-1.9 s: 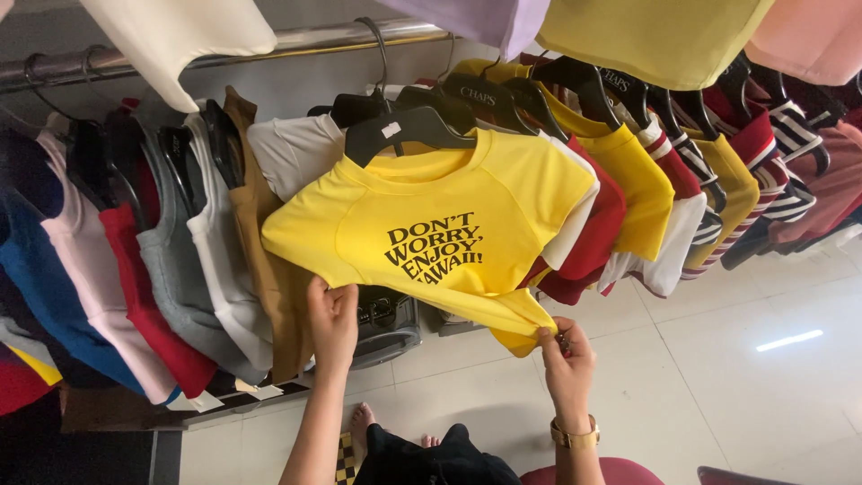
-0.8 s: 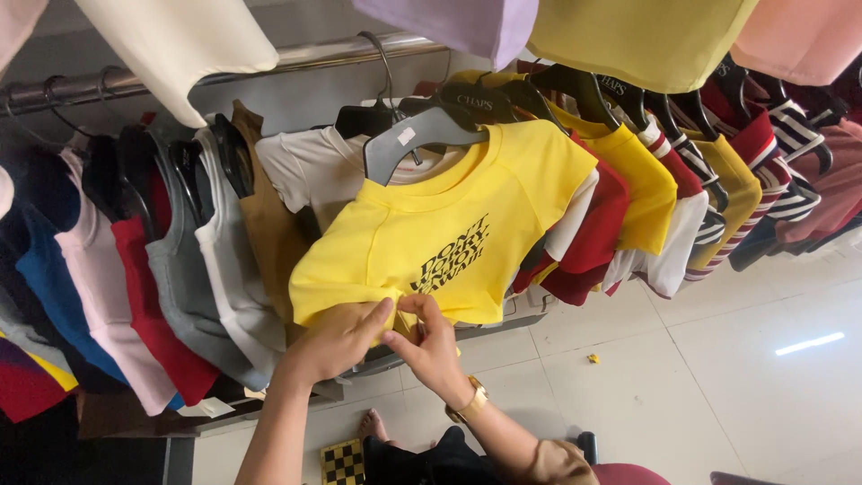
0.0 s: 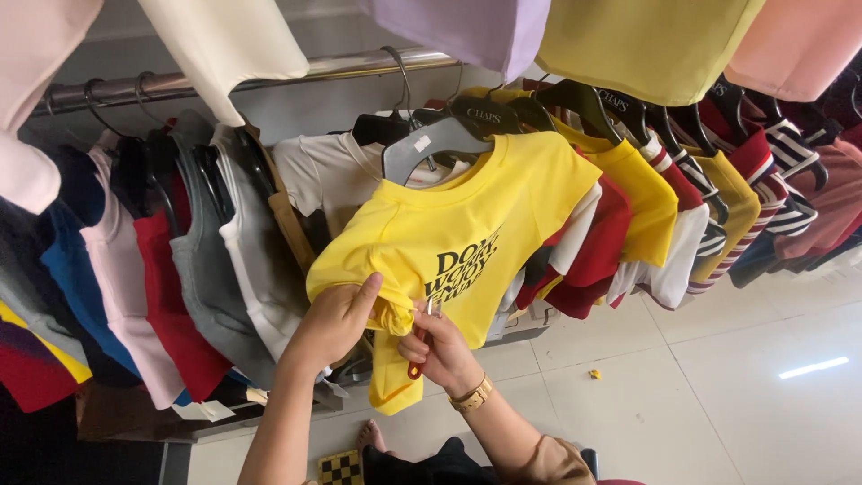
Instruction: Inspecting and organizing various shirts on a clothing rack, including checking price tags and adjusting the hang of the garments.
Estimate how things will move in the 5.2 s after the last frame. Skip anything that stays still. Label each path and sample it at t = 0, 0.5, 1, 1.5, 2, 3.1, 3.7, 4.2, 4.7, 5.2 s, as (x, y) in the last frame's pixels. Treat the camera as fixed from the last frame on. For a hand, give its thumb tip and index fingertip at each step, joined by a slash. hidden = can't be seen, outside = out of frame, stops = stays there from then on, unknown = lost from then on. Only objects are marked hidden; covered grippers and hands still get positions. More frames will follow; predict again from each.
yellow printed T-shirt on hanger: (451, 245) (459, 237) (463, 231) (462, 230) (462, 232) stops
red-handled thread snips: (422, 339) (435, 347) (441, 345) (440, 351) (440, 338) (448, 321) (442, 327) (451, 433) (440, 344) (432, 339)
left hand: (377, 272)/(368, 330) (408, 292)/(403, 324) (404, 307)/(414, 302) (417, 314)/(412, 318) (389, 294)/(394, 292) (414, 326)/(411, 304) (420, 329)/(403, 319) (411, 331)/(409, 308) (411, 340)/(408, 313) (413, 342)/(412, 311)
right hand: (410, 314)/(403, 309) (433, 312)/(409, 308) (439, 312)/(414, 304) (441, 310)/(415, 304) (426, 314)/(429, 311) (426, 309)/(420, 305) (422, 319)/(409, 312) (434, 453)/(439, 461) (438, 352)/(448, 345) (425, 347)/(438, 338)

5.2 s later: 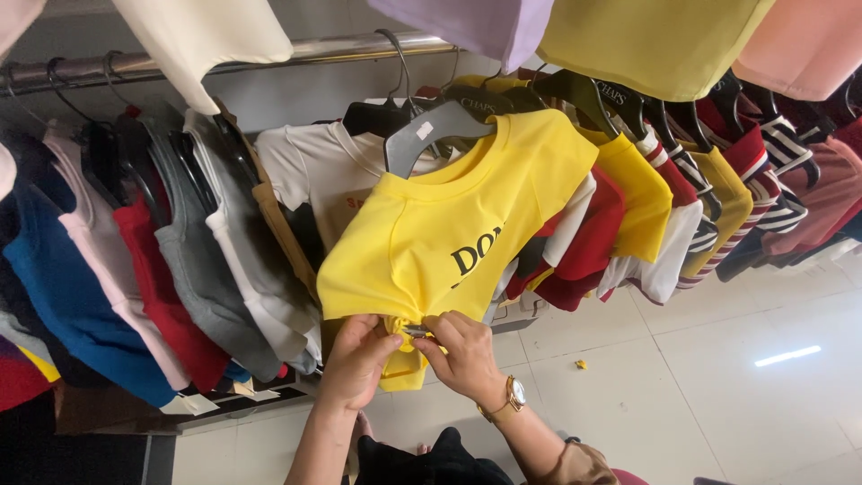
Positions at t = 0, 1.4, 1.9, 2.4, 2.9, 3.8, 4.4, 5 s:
red-handled thread snips: (422, 331) (420, 333) (424, 329) (456, 332) (436, 334) (456, 303) (455, 310) (444, 314)
left hand: (402, 335)/(401, 303) (403, 336)/(410, 311) (410, 336)/(411, 314) (401, 319)/(405, 302) (415, 321)/(408, 302) (404, 316)/(392, 312) (401, 317)/(391, 312) (395, 322)/(392, 310)
right hand: (415, 339)/(427, 330) (419, 343)/(429, 331) (419, 340)/(433, 327) (440, 346)/(449, 333) (427, 330)/(424, 325) (440, 310)/(424, 321) (434, 321)/(430, 327) (415, 320)/(420, 320)

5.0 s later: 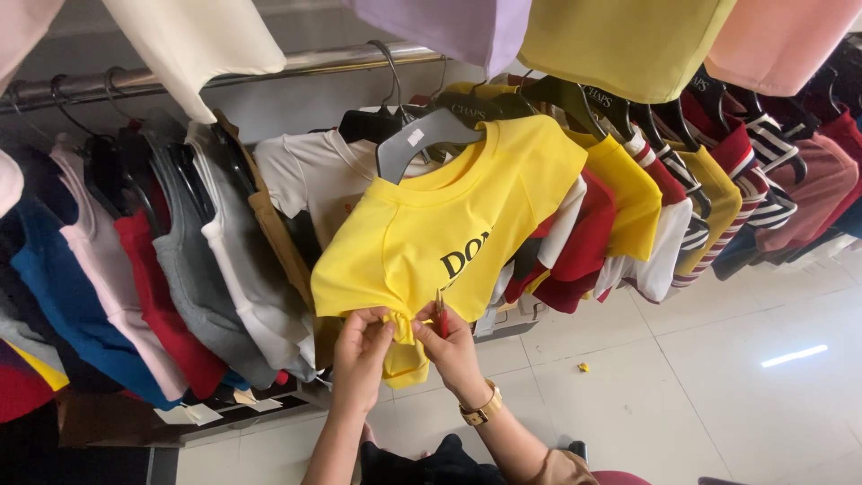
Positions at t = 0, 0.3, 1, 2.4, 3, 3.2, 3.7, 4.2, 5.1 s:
red-handled thread snips: (440, 317) (444, 325) (437, 323) (469, 296) (461, 314) (469, 313) (448, 301) (449, 294) (445, 344)
left hand: (392, 325)/(388, 314) (386, 321)/(390, 320) (385, 309)/(366, 340) (385, 293)/(391, 308) (390, 276)/(393, 297) (392, 287)/(396, 304) (425, 278)/(440, 293) (415, 273)/(423, 259) (380, 320)/(369, 291)
right hand: (412, 323)/(417, 323) (413, 326)/(420, 326) (416, 317)/(413, 311) (449, 285)/(449, 284) (444, 307)/(445, 302) (456, 306)/(458, 298) (422, 291)/(415, 289) (441, 302)/(422, 295) (421, 331)/(435, 345)

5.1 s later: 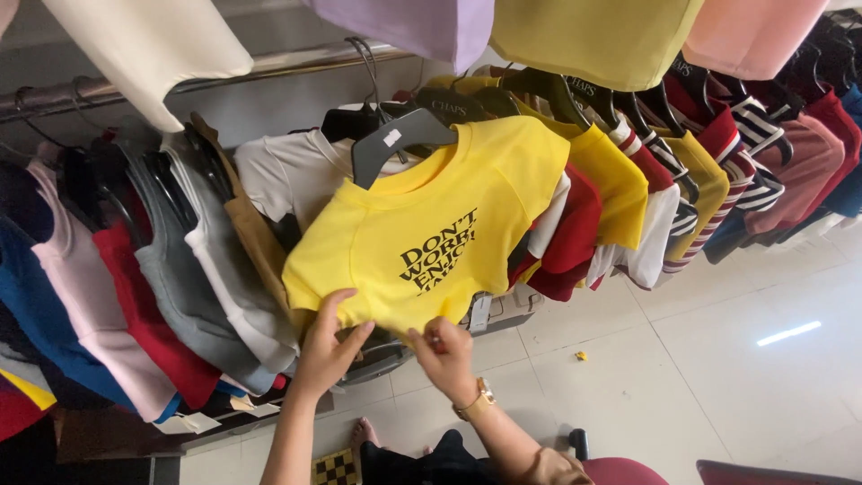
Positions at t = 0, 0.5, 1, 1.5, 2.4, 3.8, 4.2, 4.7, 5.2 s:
yellow printed T-shirt on hanger: (427, 229) (406, 256) (404, 246) (410, 276) (424, 273) (431, 216) (441, 208) (420, 200) (417, 206)
red-handled thread snips: (436, 342) (471, 359) (499, 372) (521, 383) (552, 376) (472, 349) (377, 258) (355, 241) (349, 252)
left hand: (369, 322)/(358, 292) (315, 336)/(307, 329) (369, 307)/(340, 293) (384, 399)/(388, 401) (350, 403)/(360, 401) (335, 171)/(335, 161) (344, 240)/(349, 216) (304, 210)/(332, 187) (300, 222)/(324, 210)
right hand: (412, 331)/(426, 344) (490, 291)/(482, 288) (472, 301)/(466, 303) (510, 379)/(501, 377) (534, 374)/(527, 371) (480, 361)/(464, 343) (395, 243)/(367, 217) (376, 241)/(343, 202) (366, 248)/(334, 222)

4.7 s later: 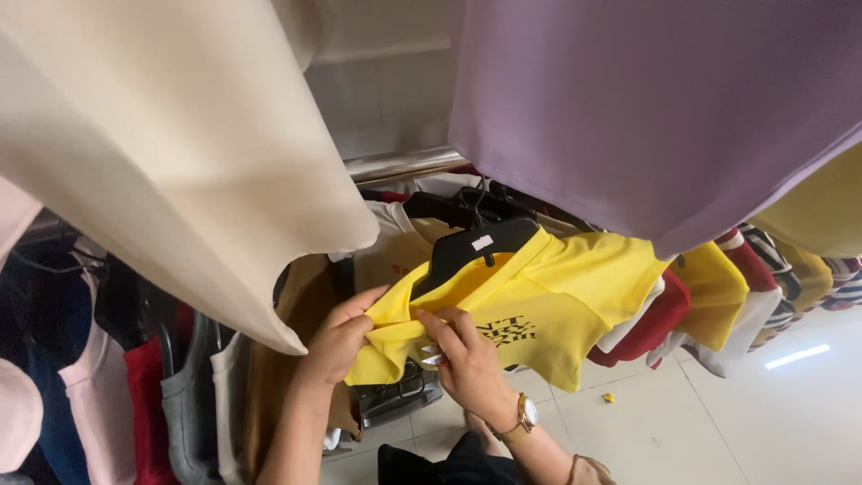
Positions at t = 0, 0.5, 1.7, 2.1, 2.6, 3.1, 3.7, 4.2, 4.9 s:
red-handled thread snips: (434, 356) (428, 370) (420, 322) (422, 320) (432, 336) (451, 324) (446, 323) (415, 313) (425, 308)
left hand: (377, 320)/(404, 287) (368, 329)/(393, 311) (385, 331)/(406, 321) (381, 333)/(403, 321) (392, 306)/(404, 303) (389, 308)/(400, 306) (384, 312)/(398, 311) stops
right hand: (454, 351)/(421, 312) (445, 361)/(411, 336) (416, 327)/(426, 320) (417, 324)/(426, 321) (408, 315)/(404, 314) (418, 308)/(417, 308) (423, 319)/(433, 308) (411, 321)/(418, 307) (427, 312)/(423, 306)

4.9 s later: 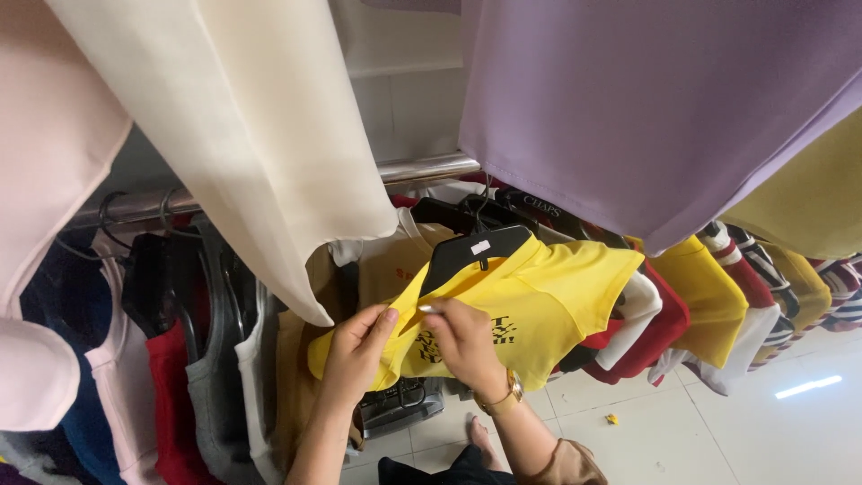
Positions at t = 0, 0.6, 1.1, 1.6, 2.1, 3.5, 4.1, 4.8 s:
yellow printed T-shirt on hanger: (504, 313) (500, 317) (502, 314) (499, 313) (499, 313) (502, 312) (509, 304) (464, 327)
red-handled thread snips: (430, 310) (430, 371) (420, 322) (414, 314) (417, 314) (419, 321) (455, 326) (533, 272)
left hand: (394, 315)/(407, 313) (383, 298)/(399, 302) (389, 300)/(401, 306) (386, 301)/(399, 306) (389, 303)/(403, 307) (406, 332)/(415, 321) (399, 321)/(402, 314) (409, 254)/(406, 254)
right hand: (432, 314)/(428, 308) (403, 364)/(410, 374) (413, 328)/(425, 321) (408, 318)/(420, 320) (411, 319)/(420, 315) (414, 327)/(425, 324) (430, 321)/(437, 293) (518, 266)/(556, 253)

